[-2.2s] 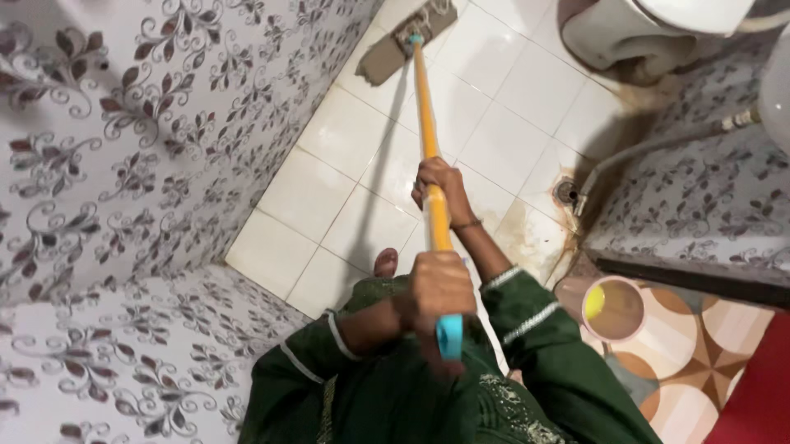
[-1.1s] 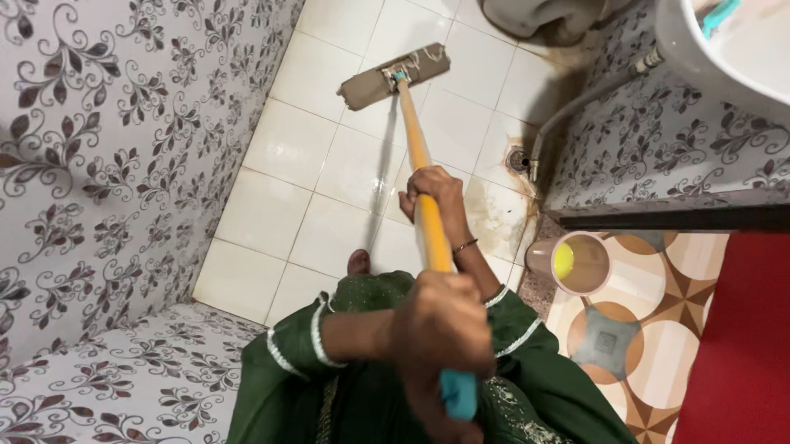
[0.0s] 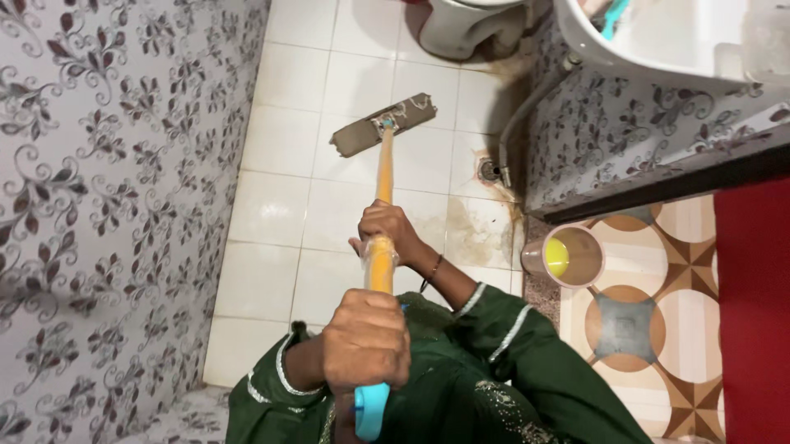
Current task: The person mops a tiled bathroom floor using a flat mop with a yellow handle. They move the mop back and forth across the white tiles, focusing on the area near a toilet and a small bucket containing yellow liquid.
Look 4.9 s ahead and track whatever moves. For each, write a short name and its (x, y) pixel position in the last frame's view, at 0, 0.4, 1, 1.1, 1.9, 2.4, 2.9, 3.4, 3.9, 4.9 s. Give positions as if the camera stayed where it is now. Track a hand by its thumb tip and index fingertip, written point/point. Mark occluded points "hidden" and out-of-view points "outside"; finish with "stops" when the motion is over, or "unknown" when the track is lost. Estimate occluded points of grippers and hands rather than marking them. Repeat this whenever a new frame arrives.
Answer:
flat mop with yellow handle: (385, 180) (409, 170) (466, 199) (468, 186) (487, 217) (465, 233) (453, 215) (479, 247) (487, 222) (486, 210)
left hand: (409, 380)/(387, 373) (420, 374)/(416, 327) outside/(485, 379) (474, 394)/(477, 340) outside/(505, 401) outside/(444, 425) (432, 431)/(422, 392) outside (511, 405)/(498, 384) (506, 385)/(494, 361)
right hand: (351, 245)/(372, 241) (382, 210)/(396, 214) (427, 232)/(439, 242) (431, 220)/(443, 227) (447, 251)/(457, 259) (423, 267)/(432, 272) (414, 247)/(422, 252) (435, 284)/(448, 289) (445, 250)/(458, 254) (462, 234)/(463, 246)

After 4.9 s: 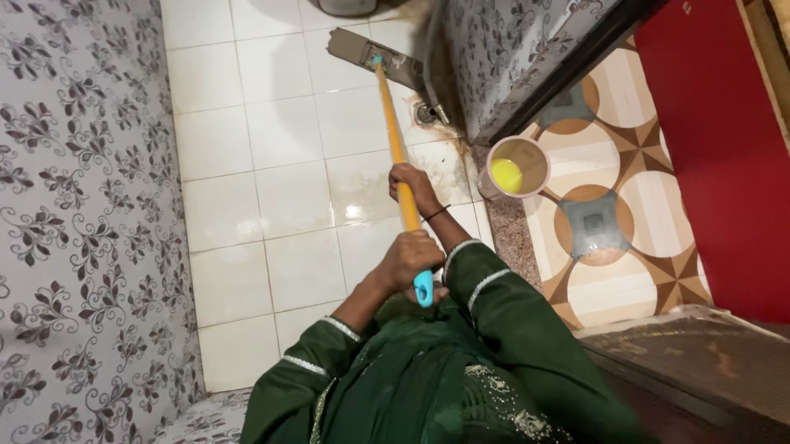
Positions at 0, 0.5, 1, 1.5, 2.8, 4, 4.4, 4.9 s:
flat mop with yellow handle: (396, 138) (389, 156) (393, 131) (394, 139) (403, 110) (419, 133) (425, 129) (418, 140)
left hand: (445, 288)/(429, 270) (450, 326)/(430, 308) (429, 264)/(417, 257) (444, 261)/(422, 255) (451, 207)/(440, 207) (459, 264)/(453, 255) (463, 268)/(454, 257) (448, 274)/(441, 266)
right hand: (393, 175)/(398, 186) (361, 250)/(389, 243) (389, 231)/(394, 219) (395, 230)/(400, 227) (406, 200)/(406, 183) (412, 224)/(419, 221) (414, 221)/(424, 218) (398, 225)/(409, 225)

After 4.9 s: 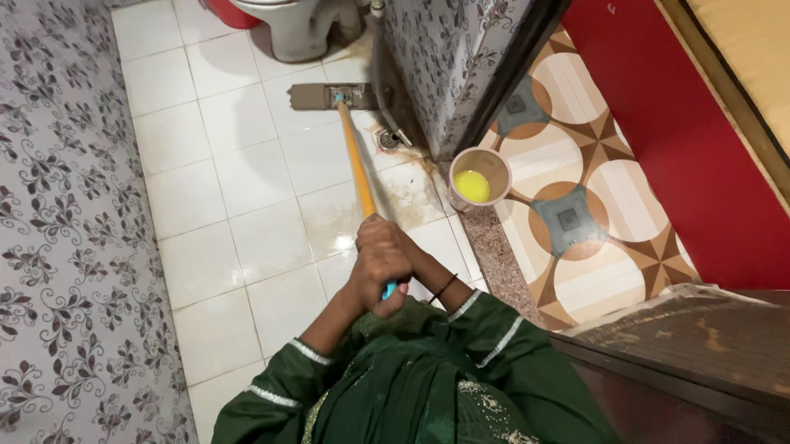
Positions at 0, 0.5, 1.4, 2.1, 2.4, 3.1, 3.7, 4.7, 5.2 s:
flat mop with yellow handle: (358, 166) (353, 153) (355, 149) (355, 164) (354, 153) (355, 157) (366, 180) (351, 155) (352, 172)
left hand: (402, 290)/(395, 284) (397, 269)/(395, 262) (410, 264)/(403, 257) (404, 295)/(401, 285) (404, 268)/(401, 262) (406, 266)/(399, 263) (454, 329)/(440, 317) (424, 265)/(412, 259) (424, 293)/(414, 286)
right hand: (358, 250)/(369, 248) (358, 238)/(370, 235) (361, 230)/(375, 228) (358, 253)/(372, 249) (360, 238)/(370, 234) (363, 235)/(369, 230) (384, 281)/(400, 274) (369, 237)/(380, 230) (370, 256)/(380, 251)

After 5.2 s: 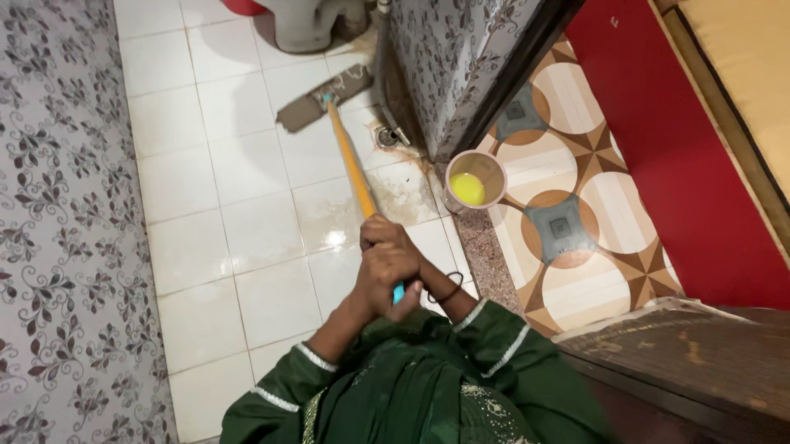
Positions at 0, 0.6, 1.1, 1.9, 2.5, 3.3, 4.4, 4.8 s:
left hand: (416, 289)/(407, 282) (404, 270)/(398, 265) (405, 295)/(387, 285) (410, 293)/(393, 285) (392, 279)/(383, 273) (394, 279)/(386, 274) (400, 283)/(391, 279) (415, 288)/(401, 282)
right hand: (364, 249)/(375, 245) (359, 239)/(368, 234) (351, 247)/(355, 243) (359, 254)/(363, 248) (351, 246)/(360, 239) (355, 245)/(363, 241) (355, 250)/(363, 245) (362, 248)/(374, 244)

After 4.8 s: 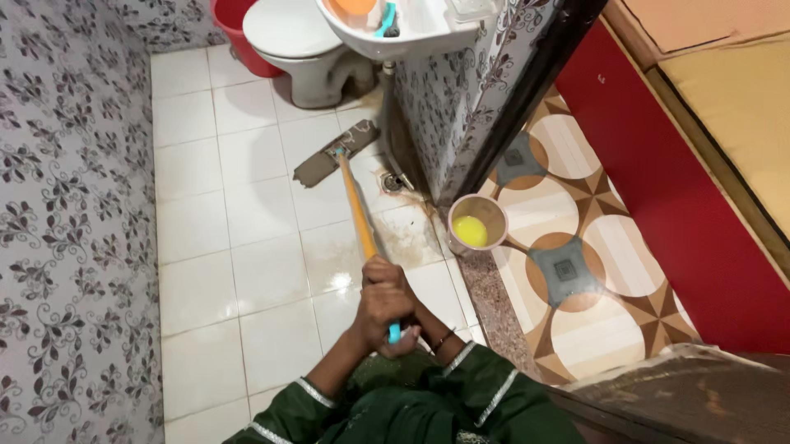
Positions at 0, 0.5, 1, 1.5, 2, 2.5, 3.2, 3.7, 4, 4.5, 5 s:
flat mop with yellow handle: (358, 210) (354, 211) (342, 194) (340, 194) (338, 179) (348, 195) (357, 195) (360, 196) (359, 201) (362, 213) (357, 203)
left hand: (413, 325)/(399, 320) (410, 338)/(399, 334) (402, 316)/(387, 310) (395, 321)/(386, 317) (383, 291)/(378, 288) (400, 315)/(387, 310) (411, 320)/(410, 317) (418, 330)/(404, 322) (417, 330)/(413, 324) (423, 357)/(412, 345) (411, 334)/(408, 328)
right hand: (363, 288)/(374, 283) (367, 303)/(375, 298) (354, 279)/(365, 273) (350, 281)/(362, 281) (347, 262)/(356, 259) (353, 278)/(363, 275) (362, 283)/(374, 281) (364, 283)/(376, 283) (368, 295)/(379, 292) (368, 304)/(380, 302) (362, 300)/(372, 293)

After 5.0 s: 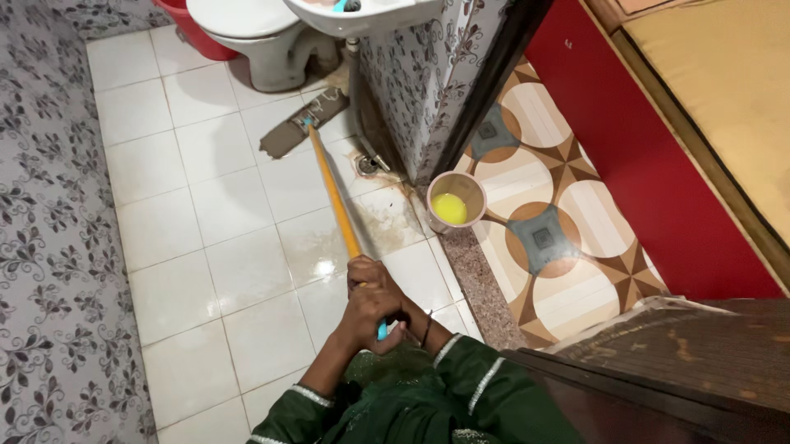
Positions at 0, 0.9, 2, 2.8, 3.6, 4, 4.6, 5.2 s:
flat mop with yellow handle: (334, 197) (327, 186) (338, 204) (338, 189) (347, 193) (353, 201) (341, 189) (351, 183)
left hand: (402, 327)/(398, 321) (385, 306)/(376, 304) (401, 342)/(392, 335) (395, 310)/(385, 308) (415, 316)/(409, 312) (421, 335)/(407, 330) (400, 304)/(392, 299) (427, 299)/(412, 297)
right hand: (349, 296)/(358, 288) (340, 279)/(348, 272) (350, 301)/(359, 295) (351, 280)/(357, 278) (362, 283)/(370, 279) (362, 295)/(373, 288) (352, 270)/(359, 267) (372, 270)/(382, 266)

